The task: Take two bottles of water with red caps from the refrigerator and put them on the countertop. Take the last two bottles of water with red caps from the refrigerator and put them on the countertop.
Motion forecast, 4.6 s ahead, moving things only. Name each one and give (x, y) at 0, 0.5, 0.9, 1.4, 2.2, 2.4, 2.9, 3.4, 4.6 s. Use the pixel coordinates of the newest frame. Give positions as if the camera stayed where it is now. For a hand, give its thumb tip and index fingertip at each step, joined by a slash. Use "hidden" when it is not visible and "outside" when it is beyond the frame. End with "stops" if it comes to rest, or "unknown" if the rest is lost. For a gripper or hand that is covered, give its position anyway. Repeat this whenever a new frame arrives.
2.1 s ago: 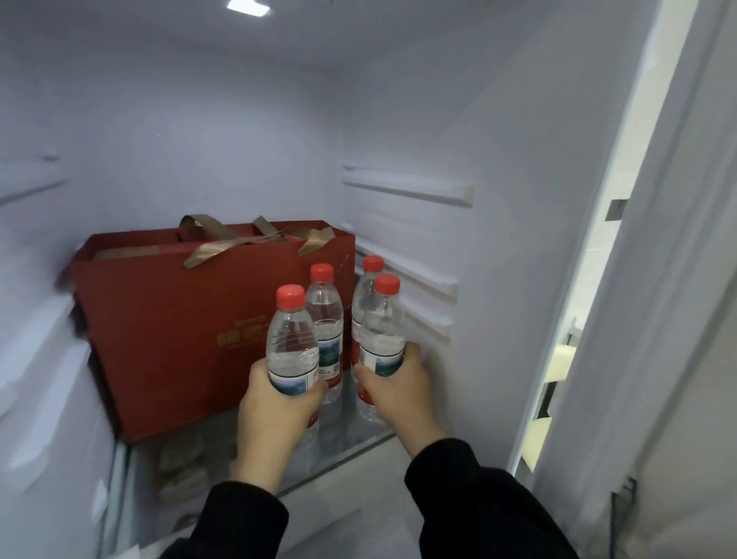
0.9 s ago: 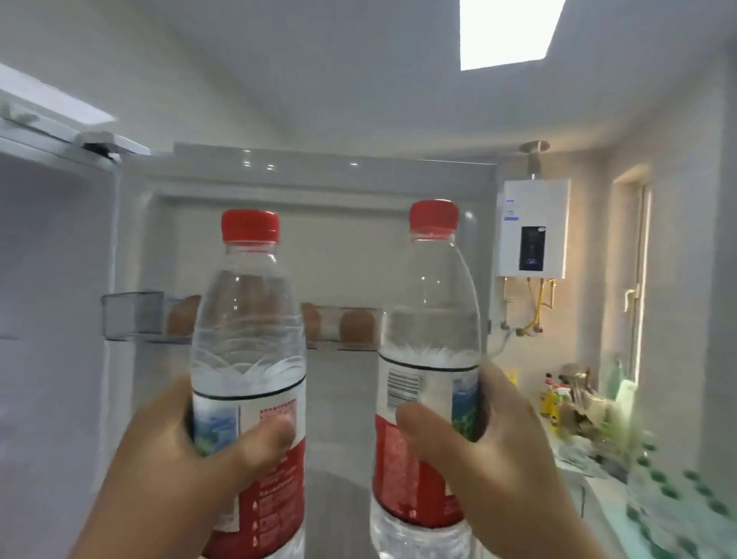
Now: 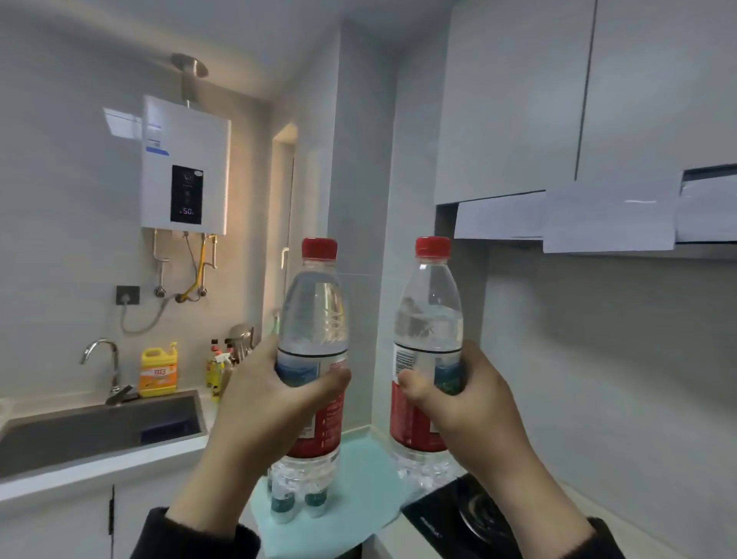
red-capped water bottle: (312, 363) (351, 362) (363, 376) (343, 416) (338, 426) (341, 424) (341, 424) hidden hidden
red-capped water bottle: (427, 360) (417, 363) (403, 373) (369, 420) (367, 428) (369, 431) (369, 431) hidden hidden
left hand: (348, 378)/(322, 342) (371, 370)/(354, 357) (378, 381)/(361, 378) (355, 423)/(343, 419) (351, 432)/(329, 424) (365, 404)/(334, 395) (331, 329)/(299, 311) (288, 317)/(249, 283) unknown
right hand: (407, 378)/(419, 351) (403, 372)/(418, 362) (397, 381)/(404, 372) (365, 429)/(370, 427) (360, 439)/(369, 434) (362, 432)/(372, 433) (345, 335)/(357, 323) (319, 305)/(316, 283) unknown

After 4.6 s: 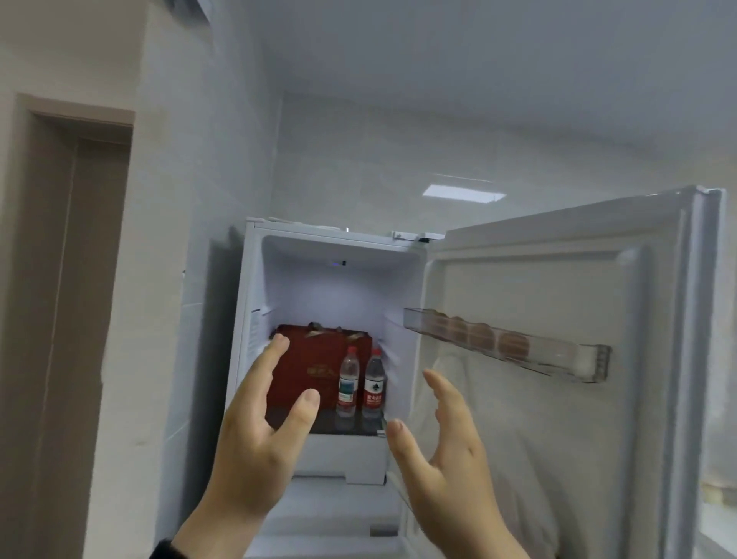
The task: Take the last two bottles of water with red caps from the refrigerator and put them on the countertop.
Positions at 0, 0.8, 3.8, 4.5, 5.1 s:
red-capped water bottle: (348, 382) (348, 382) (480, 293) hidden hidden
red-capped water bottle: (373, 384) (373, 384) (664, 278) hidden hidden
left hand: (312, 398)/(293, 337) (308, 337)/(300, 316) (497, 299)/(510, 283) unknown

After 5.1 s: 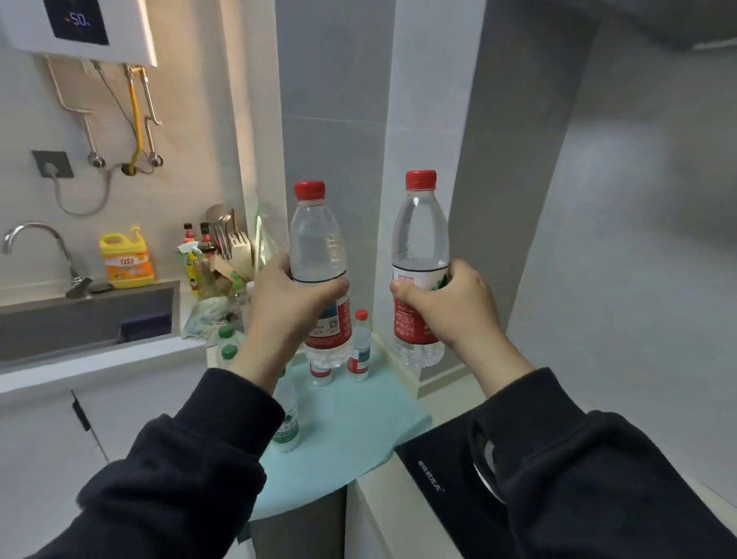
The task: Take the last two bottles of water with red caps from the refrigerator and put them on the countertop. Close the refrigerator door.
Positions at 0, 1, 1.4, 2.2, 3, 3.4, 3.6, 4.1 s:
red-capped water bottle: (319, 274) (327, 365) (329, 362) (310, 339) hidden hidden hidden hidden
red-capped water bottle: (420, 269) (367, 362) (370, 364) hidden hidden hidden hidden hidden
left hand: (348, 283)/(326, 258) (339, 377)/(327, 366) (346, 366)/(313, 348) (176, 190)/(89, 123) unknown
right hand: (391, 281)/(418, 274) (357, 375)/(365, 366) (355, 379)/(367, 361) (226, 192)/(261, 147) unknown

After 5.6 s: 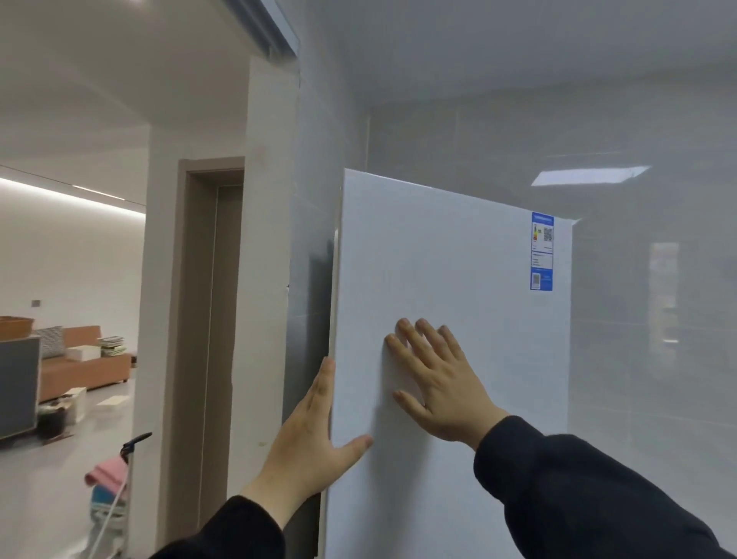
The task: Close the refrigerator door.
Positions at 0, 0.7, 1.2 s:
white refrigerator door: (451, 380) (439, 366) (438, 358)
left hand: (377, 439)/(332, 354) (350, 377)/(310, 328) (357, 378)/(333, 329)
right hand: (395, 388)/(393, 333) (376, 368)/(374, 328) (391, 357)/(392, 319)

